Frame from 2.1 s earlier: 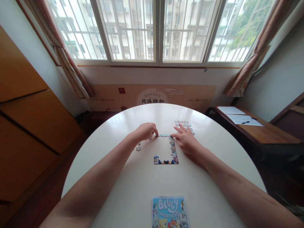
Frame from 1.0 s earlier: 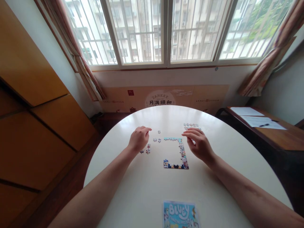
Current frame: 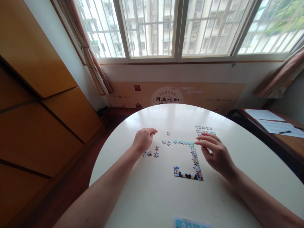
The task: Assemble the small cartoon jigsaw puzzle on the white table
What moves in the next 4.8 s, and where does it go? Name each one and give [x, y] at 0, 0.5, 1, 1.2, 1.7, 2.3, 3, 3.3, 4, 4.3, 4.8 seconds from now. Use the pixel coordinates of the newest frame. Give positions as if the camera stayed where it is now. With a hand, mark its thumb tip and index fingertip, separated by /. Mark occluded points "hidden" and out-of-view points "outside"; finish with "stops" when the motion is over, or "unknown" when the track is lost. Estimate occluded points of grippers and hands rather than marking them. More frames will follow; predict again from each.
left hand: [151, 133]/[157, 133] [152, 134]/[153, 136] [151, 136]/[145, 144] [149, 137]/[143, 145] [144, 146]/[137, 151] [142, 150]/[137, 154] [146, 135]/[146, 139] [156, 136]/[158, 139] [144, 137]/[149, 141] [144, 140]/[148, 141] [145, 138]/[148, 143]
right hand: [203, 145]/[196, 145] [203, 145]/[195, 145] [205, 145]/[198, 147] [205, 146]/[198, 148] [203, 147]/[197, 150] stops

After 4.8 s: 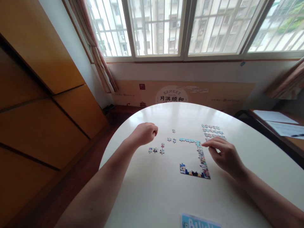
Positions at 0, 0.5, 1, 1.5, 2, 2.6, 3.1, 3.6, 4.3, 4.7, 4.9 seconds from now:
light blue jigsaw piece: [151, 150] [151, 150] [150, 151] [162, 167] [173, 153] [180, 151] [183, 142] [183, 142] [183, 143] [182, 141] [182, 140]
left hand: [151, 134]/[154, 139] [146, 140]/[149, 144] [148, 151]/[148, 151] [162, 167]/[159, 164] [169, 147]/[174, 146] [175, 149]/[178, 151] [179, 141]/[177, 143] [178, 142]/[177, 144] [178, 143]/[178, 143] [177, 140]/[178, 141] [177, 140]/[179, 141]
right hand: [210, 146]/[203, 148] [209, 145]/[203, 148] [210, 145]/[203, 148] [209, 145]/[203, 147] [209, 145]/[202, 147] [202, 147]/[192, 144] [189, 144]/[183, 139] [187, 143]/[180, 142] stops

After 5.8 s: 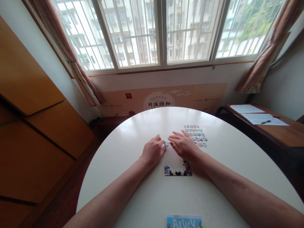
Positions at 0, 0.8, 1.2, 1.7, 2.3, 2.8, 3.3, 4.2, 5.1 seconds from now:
blue and white jigsaw piece: hidden [155, 145] [155, 145] [155, 146] [154, 146] [152, 148] [163, 146] [166, 147] [166, 148]
left hand: [164, 146]/[164, 146] [142, 138]/[148, 136] [145, 140]/[150, 139] [152, 144]/[156, 144] [152, 145]/[155, 144] [150, 147]/[152, 147] [163, 146]/[165, 145] [159, 147]/[166, 145] [163, 146]/[166, 146]
right hand: [171, 143]/[167, 142] [172, 147]/[166, 148] [171, 147]/[167, 150] [171, 147]/[168, 149] [173, 144]/[169, 146] [173, 144]/[170, 147] [171, 146]/[168, 146] [169, 149]/[167, 150] [169, 148]/[166, 149]

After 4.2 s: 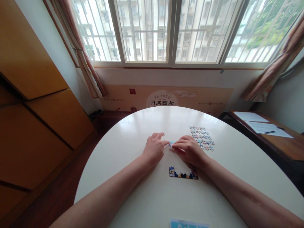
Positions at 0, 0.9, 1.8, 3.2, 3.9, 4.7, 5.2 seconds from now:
left hand: [163, 145]/[170, 144] [168, 144]/[170, 145] [156, 142]/[167, 142] [163, 140]/[165, 140] [145, 133]/[153, 133] [151, 136]/[155, 136] [156, 133]/[159, 133]
right hand: [174, 148]/[172, 150] [174, 147]/[170, 148] [181, 140]/[177, 142] [183, 140]/[179, 142] [182, 140]/[178, 142] [181, 140]/[177, 143] [182, 138]/[179, 141]

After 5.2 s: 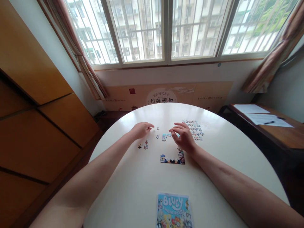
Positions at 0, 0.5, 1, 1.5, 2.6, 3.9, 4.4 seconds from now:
pale multicolored jigsaw piece: [158, 129] [156, 129] [155, 131] [162, 136] [163, 141] stops
left hand: [150, 128]/[154, 128] [154, 129]/[156, 130] [154, 131]/[154, 131] [160, 136]/[161, 136] [162, 139]/[160, 138] [164, 140]/[160, 142] [161, 142]/[163, 142]
right hand: [172, 131]/[169, 134] [174, 129]/[171, 132] [174, 129]/[171, 133] [172, 131]/[169, 134] [167, 140]/[165, 142] stops

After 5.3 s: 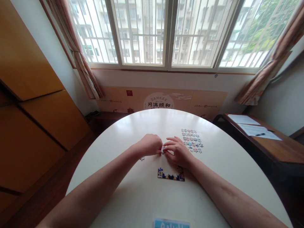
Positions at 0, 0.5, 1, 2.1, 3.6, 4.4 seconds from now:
dark patterned jigsaw piece: [136, 158] [136, 158] [136, 158] [136, 158] [136, 158] [141, 153]
left hand: [161, 152]/[159, 153] [160, 152]/[159, 153] [153, 127]/[152, 129] [150, 142]/[153, 143] [134, 156]/[136, 155] [140, 155]/[143, 153]
right hand: [166, 152]/[162, 154] [166, 151]/[162, 153] [172, 144]/[165, 141] [168, 152]/[162, 151] [180, 147]/[175, 152] [179, 147]/[173, 152]

